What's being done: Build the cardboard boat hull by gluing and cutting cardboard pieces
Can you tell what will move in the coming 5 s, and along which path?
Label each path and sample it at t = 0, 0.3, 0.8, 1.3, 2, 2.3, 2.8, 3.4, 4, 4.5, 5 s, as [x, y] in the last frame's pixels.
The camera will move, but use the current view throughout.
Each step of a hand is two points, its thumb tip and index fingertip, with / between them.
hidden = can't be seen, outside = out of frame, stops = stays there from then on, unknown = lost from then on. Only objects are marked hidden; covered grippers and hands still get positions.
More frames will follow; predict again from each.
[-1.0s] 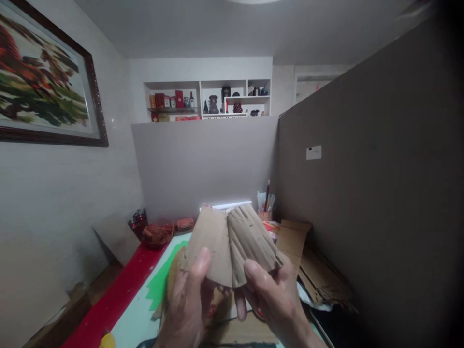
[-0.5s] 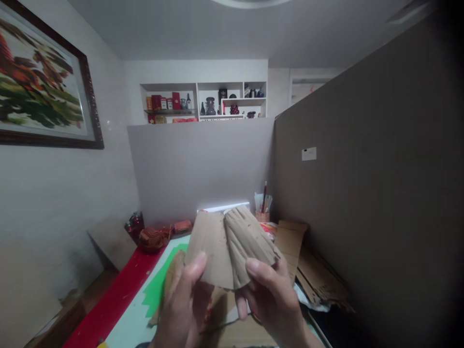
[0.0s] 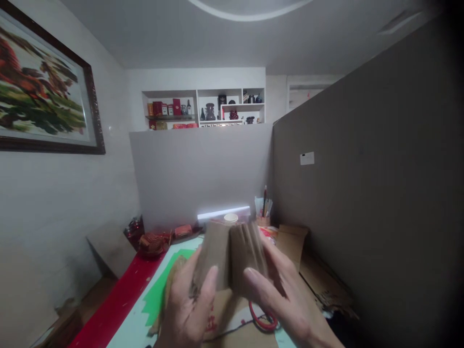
corrugated cardboard piece: [216, 255] [222, 263] [205, 280] [206, 285] [203, 269] [202, 267] [208, 269] [228, 272] [220, 288] [223, 322] [211, 307]
smooth brown cardboard liner sheet: [246, 255] [253, 262] [246, 289] [251, 295] [248, 271] [249, 268] [256, 280] [247, 267] [233, 245] [281, 311] [295, 283]
right hand: [243, 267]/[237, 257] [240, 263]/[244, 281] [235, 274]/[239, 302] [248, 273]/[238, 268] [248, 255]/[244, 256] [252, 252]/[247, 253] [260, 250]/[254, 245] [266, 274]/[250, 273] [235, 287]/[225, 287] [251, 292]/[273, 292] [280, 267]/[302, 270]

